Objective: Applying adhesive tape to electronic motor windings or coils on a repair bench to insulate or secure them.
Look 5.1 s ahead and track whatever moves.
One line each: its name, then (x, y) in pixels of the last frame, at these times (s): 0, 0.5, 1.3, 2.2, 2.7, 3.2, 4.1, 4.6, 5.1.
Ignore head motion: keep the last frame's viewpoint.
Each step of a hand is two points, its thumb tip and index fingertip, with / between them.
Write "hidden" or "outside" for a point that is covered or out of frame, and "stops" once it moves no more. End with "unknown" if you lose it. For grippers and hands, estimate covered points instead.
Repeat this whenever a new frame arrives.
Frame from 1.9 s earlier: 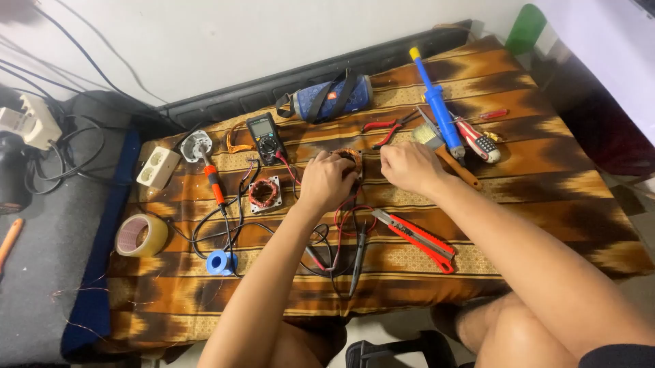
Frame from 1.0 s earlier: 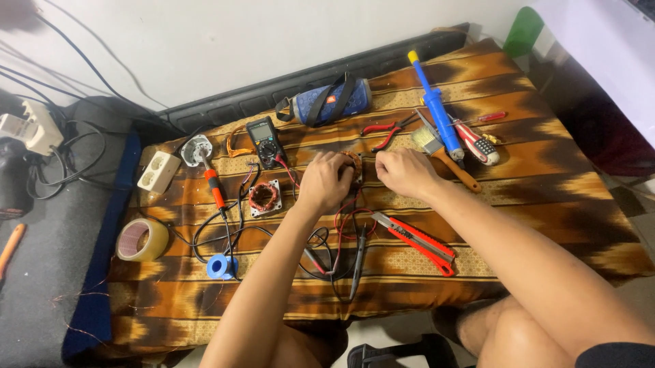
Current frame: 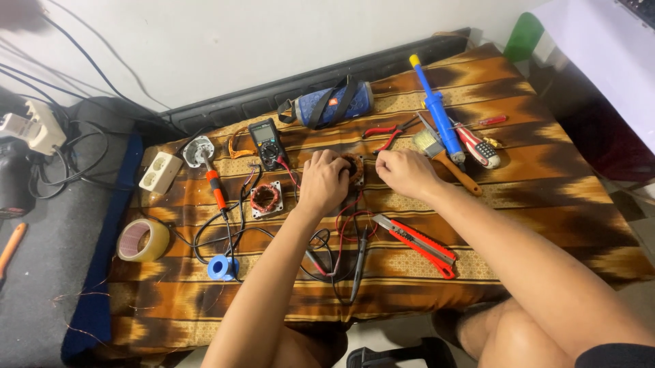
left hand: (348, 174)/(347, 169) (348, 174)/(347, 169) (352, 172)/(348, 172) (354, 149)/(354, 152) (352, 180)/(353, 179) (350, 186)/(361, 162) (346, 171)/(344, 167) (356, 168)/(351, 168) (355, 163)/(351, 167)
right hand: (377, 170)/(383, 174) (376, 174)/(377, 175) (374, 175)/(376, 175) (370, 170)/(362, 169) unknown

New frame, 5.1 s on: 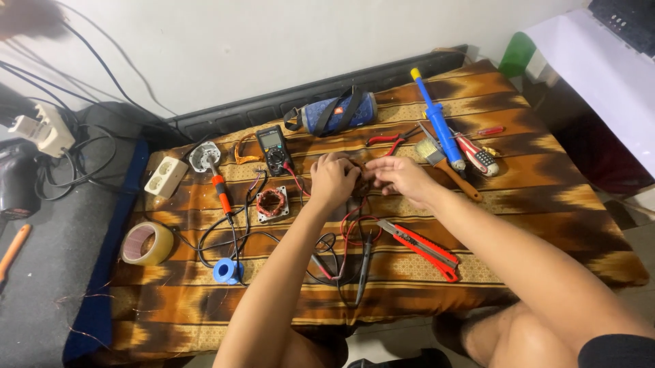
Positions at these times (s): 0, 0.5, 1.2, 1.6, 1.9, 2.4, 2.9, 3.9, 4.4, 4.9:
thin copper wire: (365, 169) (359, 167) (431, 132) (396, 142) (364, 150) (384, 153) (390, 177) (383, 180) (380, 177) (374, 172)
left hand: (357, 170)/(354, 174) (360, 167)/(355, 171) (355, 179)/(357, 168) (397, 156)/(399, 153) (357, 138)/(361, 134) (363, 188)/(358, 185) (361, 191)/(358, 186) (361, 191)/(358, 185) (362, 189)/(359, 182) (359, 178)/(358, 173)
right hand: (376, 176)/(367, 166) (359, 177)/(353, 164) (435, 131)/(439, 125) (399, 130)/(394, 116) (366, 164)/(363, 157) (388, 153)/(385, 150) (390, 179)/(392, 184) (383, 181)/(389, 182) (380, 179)/(383, 178) (376, 177)/(376, 173)

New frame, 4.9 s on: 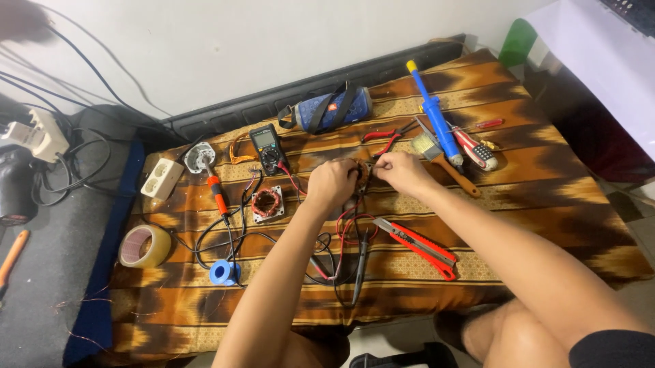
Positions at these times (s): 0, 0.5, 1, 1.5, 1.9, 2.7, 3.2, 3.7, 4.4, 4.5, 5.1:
thin copper wire: (372, 169) (378, 157) (387, 172) (385, 173) (384, 174) (384, 166) (386, 169) (388, 173) (383, 173) stops
left hand: (356, 174)/(355, 169) (360, 163)/(355, 163) (353, 171)/(349, 170) (353, 171)/(348, 170) (353, 172)/(348, 171) (371, 173)/(367, 170) (363, 169)/(359, 171) (356, 169)/(352, 170) stops
right hand: (374, 173)/(374, 169) (383, 163)/(380, 159) (386, 175)/(388, 172) (384, 177)/(386, 174) (384, 178)/(385, 175) (383, 170)/(384, 167) (386, 172)/(388, 171) (386, 176)/(389, 175) (381, 176)/(384, 176) (380, 178)/(385, 176) (378, 174)/(378, 169)

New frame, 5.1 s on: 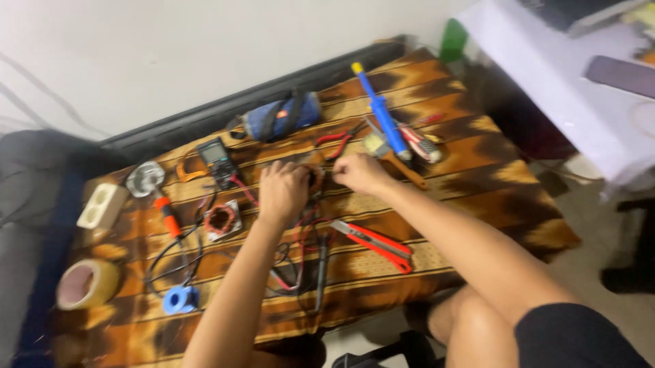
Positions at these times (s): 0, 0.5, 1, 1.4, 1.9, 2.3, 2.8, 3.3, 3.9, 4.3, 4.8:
copper-wound motor stator: (311, 179) (313, 180) (313, 179) (313, 180) (311, 178) (305, 174) (296, 174) (299, 173) (304, 170) (304, 177) (305, 177)
thin copper wire: (334, 175) (331, 173) (330, 172) (330, 168) (330, 163) (334, 161) (326, 174) (327, 174) (323, 175) (322, 176) (310, 164)
left hand: (309, 178)/(307, 177) (309, 178)/(306, 176) (309, 178)/(306, 178) (316, 172)/(314, 160) (307, 167)/(302, 168) (325, 187)/(295, 161) (315, 183)/(285, 166) (318, 185)/(289, 164) (308, 181)/(305, 171) (313, 175)/(310, 178) (312, 170)/(309, 174)
right hand: (332, 177)/(332, 172) (333, 176)/(330, 172) (332, 174)/(331, 173) (330, 165)/(330, 161) (335, 163)/(333, 160) (338, 161)/(337, 163) (330, 171)/(333, 173) (330, 173)/(337, 176) (327, 177)/(328, 178) (327, 179)/(326, 178) (335, 166)/(313, 155)

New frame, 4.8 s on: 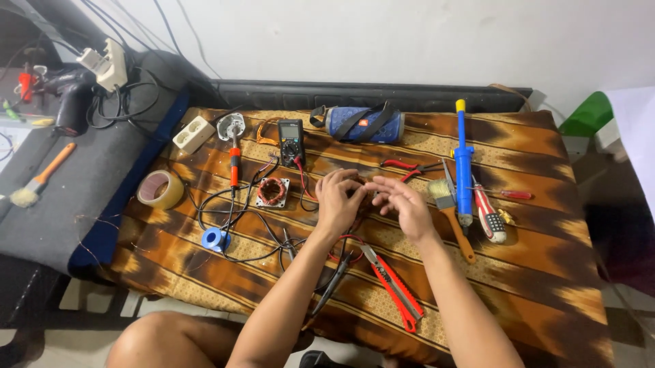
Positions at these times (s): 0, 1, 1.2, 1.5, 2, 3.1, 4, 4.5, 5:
copper-wound motor stator: (357, 193) (364, 197) (365, 196) (370, 199) (370, 199) (363, 197) (364, 196) (365, 195) (371, 196)
thin copper wire: (367, 184) (423, 179) (422, 178) (392, 187) (384, 189) (388, 191) (383, 191) (378, 189) (372, 180)
left hand: (367, 190)/(363, 191) (357, 195)/(363, 179) (358, 196)/(365, 179) (388, 197)/(389, 178) (374, 182)/(375, 183) (365, 200)/(361, 195) (365, 200)/(367, 194) (369, 195)/(365, 195) (371, 187)/(366, 189)
right hand: (389, 198)/(374, 178) (421, 185)/(421, 178) (421, 182)/(422, 179) (401, 186)/(403, 180) (389, 192)/(389, 187) (389, 198)/(388, 194) (388, 195)/(385, 192) (382, 192)/(378, 188) (383, 194)/(372, 176)

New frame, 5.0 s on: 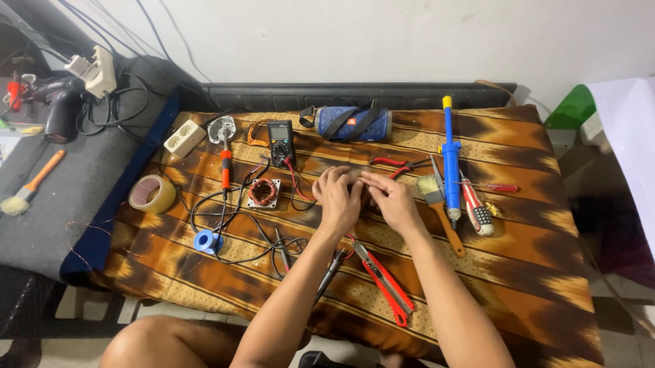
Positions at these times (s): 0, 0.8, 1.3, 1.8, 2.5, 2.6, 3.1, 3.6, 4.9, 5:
thin copper wire: (361, 177) (371, 174) (372, 163) (381, 194) (263, 196) (258, 196) (171, 198) hidden hidden hidden
left hand: (361, 184)/(356, 186) (358, 187)/(361, 178) (360, 199)/(361, 186) (360, 198)/(359, 185) (188, 216)/(134, 204) (179, 223)/(117, 224) (161, 207)/(163, 196) outside (156, 194)/(145, 187) (154, 195)/(151, 196)
right hand: (373, 191)/(361, 173) (375, 170)/(376, 164) (377, 160)/(373, 154) (382, 195)/(388, 200) (443, 176)/(442, 161) (445, 173)/(444, 161) (430, 180)/(427, 173) (476, 169)/(470, 165) unknown

